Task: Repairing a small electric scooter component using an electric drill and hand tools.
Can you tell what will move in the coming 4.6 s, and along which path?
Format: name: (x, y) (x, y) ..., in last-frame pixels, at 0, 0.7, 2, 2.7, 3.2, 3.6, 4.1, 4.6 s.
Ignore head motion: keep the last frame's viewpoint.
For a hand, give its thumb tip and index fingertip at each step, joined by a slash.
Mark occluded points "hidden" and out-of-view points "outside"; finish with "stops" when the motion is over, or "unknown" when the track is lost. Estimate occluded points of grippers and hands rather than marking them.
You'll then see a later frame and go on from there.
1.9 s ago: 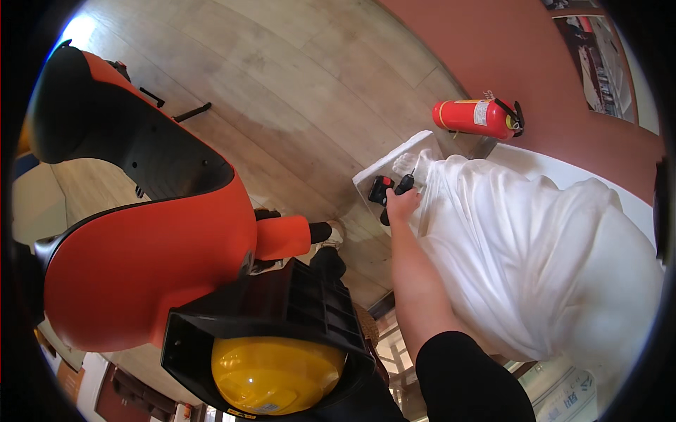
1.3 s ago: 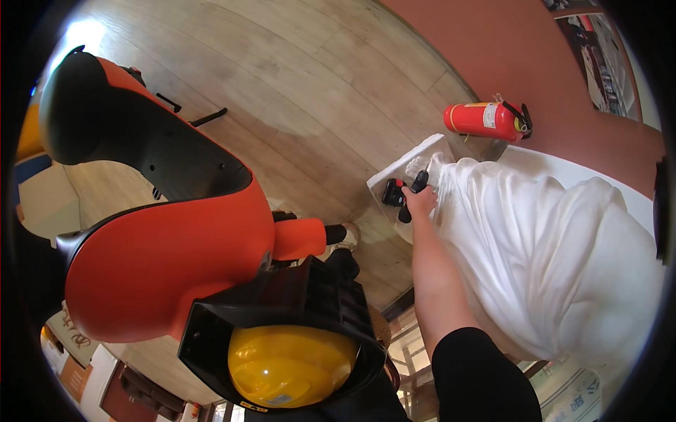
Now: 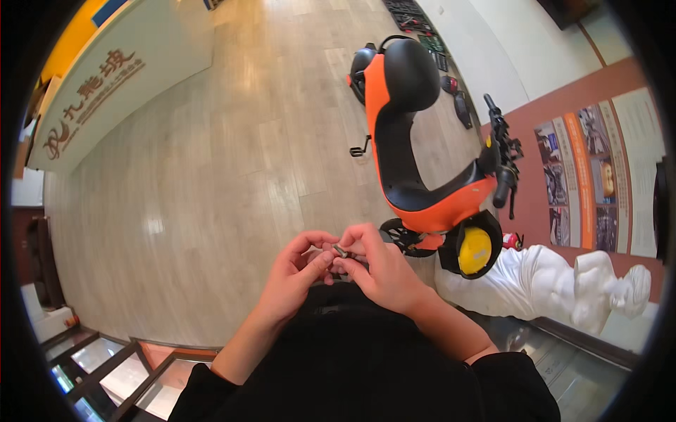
small silver bolt: (340, 251) (270, 24) outside outside outside (394, 2) outside outside
left hand: (328, 250)/(335, 238) (267, 24)/(276, 23) outside outside outside (394, 2)/(394, 3) outside outside
right hand: (343, 258)/(342, 242) (271, 27)/(272, 15) (341, 13)/(346, 30) outside (406, 11)/(405, 13) (397, 20)/(397, 20) (394, 20)/(394, 20) (409, 2)/(407, 2)

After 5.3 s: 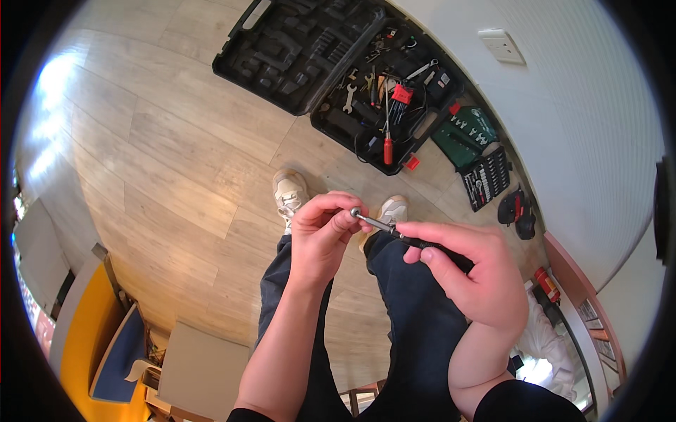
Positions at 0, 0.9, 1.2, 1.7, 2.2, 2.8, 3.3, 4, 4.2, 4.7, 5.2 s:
small silver bolt: (355, 213) (314, 184) (315, 195) hidden hidden (362, 113) (368, 120) (378, 118) (373, 114) (392, 130) (404, 140)
black-handled screwdriver: (414, 239) (388, 162) (348, 126) (352, 125) (352, 125) (352, 125) (352, 125) hidden hidden hidden hidden
hex key set in red holder: (402, 95) (402, 95) (402, 95) (402, 95) (402, 95) (402, 95) (406, 96) (410, 98) (421, 99) (421, 119) (420, 122)
left hand: (352, 214)/(351, 201) (310, 188)/(310, 184) (312, 196)/(319, 197) outside outside (360, 113)/(364, 116) (364, 120)/(369, 122) (375, 118)/(377, 117) (372, 114)/(375, 113) (391, 131)/(396, 128) (397, 137)/(407, 132)
right hand: (428, 249)/(408, 226) (385, 172)/(381, 159) (352, 136)/(351, 125) (414, 372)/(438, 364) (438, 421)/(437, 418) (410, 91)/(412, 82) (401, 97)/(414, 101) (394, 104)/(411, 94) (405, 106)/(415, 96) (390, 126)/(401, 107) (384, 145)/(383, 114)

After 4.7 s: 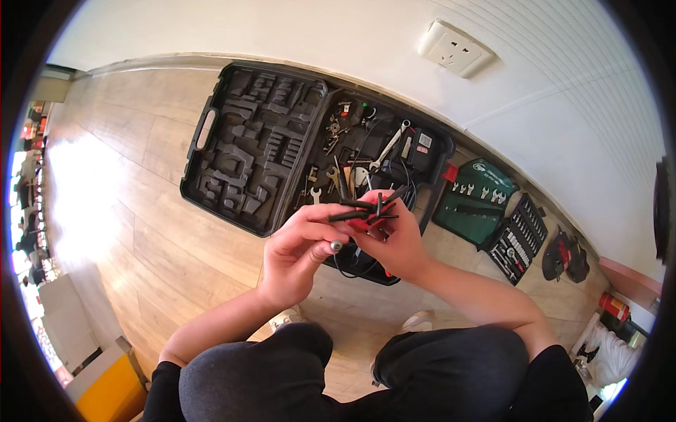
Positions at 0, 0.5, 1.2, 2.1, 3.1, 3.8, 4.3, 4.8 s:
small silver bolt: (336, 246) (357, 255) (338, 240) (300, 210) (309, 226) (304, 225) stops
hex key set in red holder: (369, 218) (368, 225) (362, 232) (356, 240) (357, 245) (355, 241) stops
left hand: (335, 247)/(342, 242) (347, 253)/(356, 244) (335, 238)/(344, 232) (301, 214)/(313, 211) (310, 225)/(316, 222) (304, 225)/(312, 221) stops
right hand: (353, 233)/(361, 202) (347, 262)/(335, 221) (346, 258)/(341, 217) (348, 262)/(349, 228) (366, 251)/(359, 227) (363, 252)/(359, 224) (366, 257)/(361, 221) unknown

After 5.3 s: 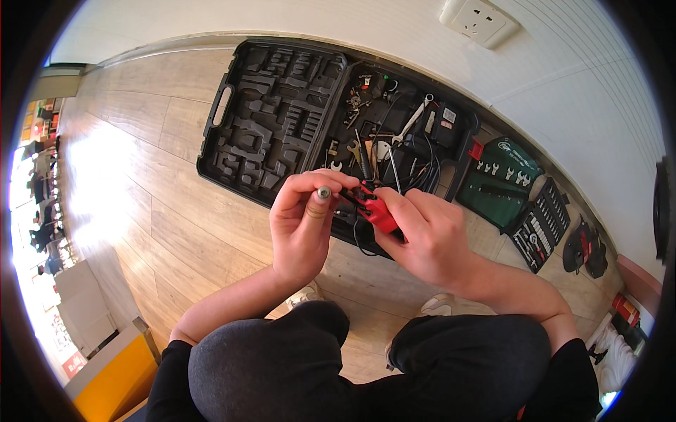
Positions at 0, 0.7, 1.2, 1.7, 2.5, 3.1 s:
small silver bolt: (323, 192) (326, 188) (323, 178) (333, 197) (316, 229) (315, 225)
hex key set in red holder: (376, 209) (380, 211) (380, 208) (374, 207) (365, 222) (348, 226)
left hand: (322, 194)/(330, 187) (323, 189)/(333, 182) (317, 177)/(329, 176) (339, 204)/(349, 203) (352, 237)/(325, 236) (337, 242)/(311, 232)
right hand: (385, 231)/(382, 194) (381, 227)/(383, 196) (371, 236)/(379, 201) (361, 231)/(366, 197) (391, 213)/(385, 208) (363, 235)/(374, 229)

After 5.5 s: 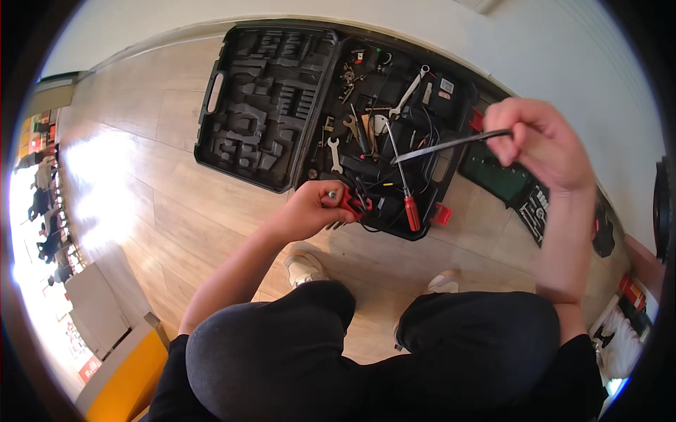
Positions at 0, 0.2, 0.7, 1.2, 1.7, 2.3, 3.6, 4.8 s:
small silver bolt: (332, 194) (339, 173) (344, 179) (351, 189) (360, 193) (358, 204) (366, 210) (363, 218)
hex key set in red holder: (354, 203) (356, 184) (358, 182) (333, 160) stops
long black hex key: (452, 145) (451, 99) (412, 142) (371, 186) (391, 190) (361, 208) (397, 202) (370, 223)
left hand: (353, 217)/(324, 206) (360, 192)/(349, 188) (363, 178)/(353, 178) (347, 191)/(363, 188) (357, 193)/(370, 194) (356, 202)/(366, 207) (360, 209)/(366, 214) (346, 221)/(360, 213)
right hand: (495, 138)/(492, 154) (470, 105)/(459, 117) (443, 109)/(452, 135) (382, 189)/(378, 177) (381, 197)/(378, 184) (378, 215)/(370, 202) (383, 217)/(403, 210) (368, 239)/(390, 234)

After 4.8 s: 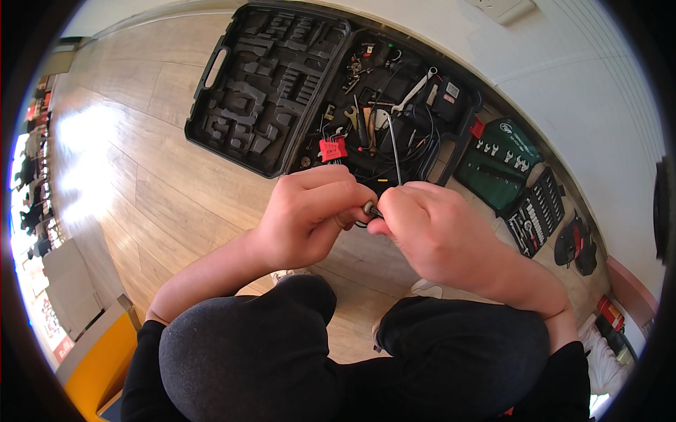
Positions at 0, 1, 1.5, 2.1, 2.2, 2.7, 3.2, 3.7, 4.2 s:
small silver bolt: (369, 208) (368, 220) (361, 205) (357, 195) (362, 190) (376, 185) (413, 162) (425, 165) (431, 179)
hex key set in red holder: (333, 150) (333, 150) (333, 150) (333, 150) (333, 150) (336, 148) (323, 168) (353, 206) (358, 211)
long black hex key: (378, 213) (378, 226) (400, 150) (378, 186) (385, 180) (390, 175) (432, 138) (446, 162) (456, 182)
left hand: (349, 209)/(367, 201) (360, 226)/(368, 217) (295, 149)/(295, 166) (355, 186)/(354, 214) (348, 166)/(343, 188) (349, 159)/(317, 145) (339, 185)/(323, 138) (379, 224)/(375, 191) (381, 231)/(383, 200)
right hand: (374, 230)/(398, 226) (369, 241)/(401, 236) (384, 158)/(394, 164) (361, 208)/(360, 194) (368, 202)/(367, 189) (380, 190)/(376, 185) (416, 164)/(412, 154) (436, 168)/(398, 170) (434, 178)/(408, 187)

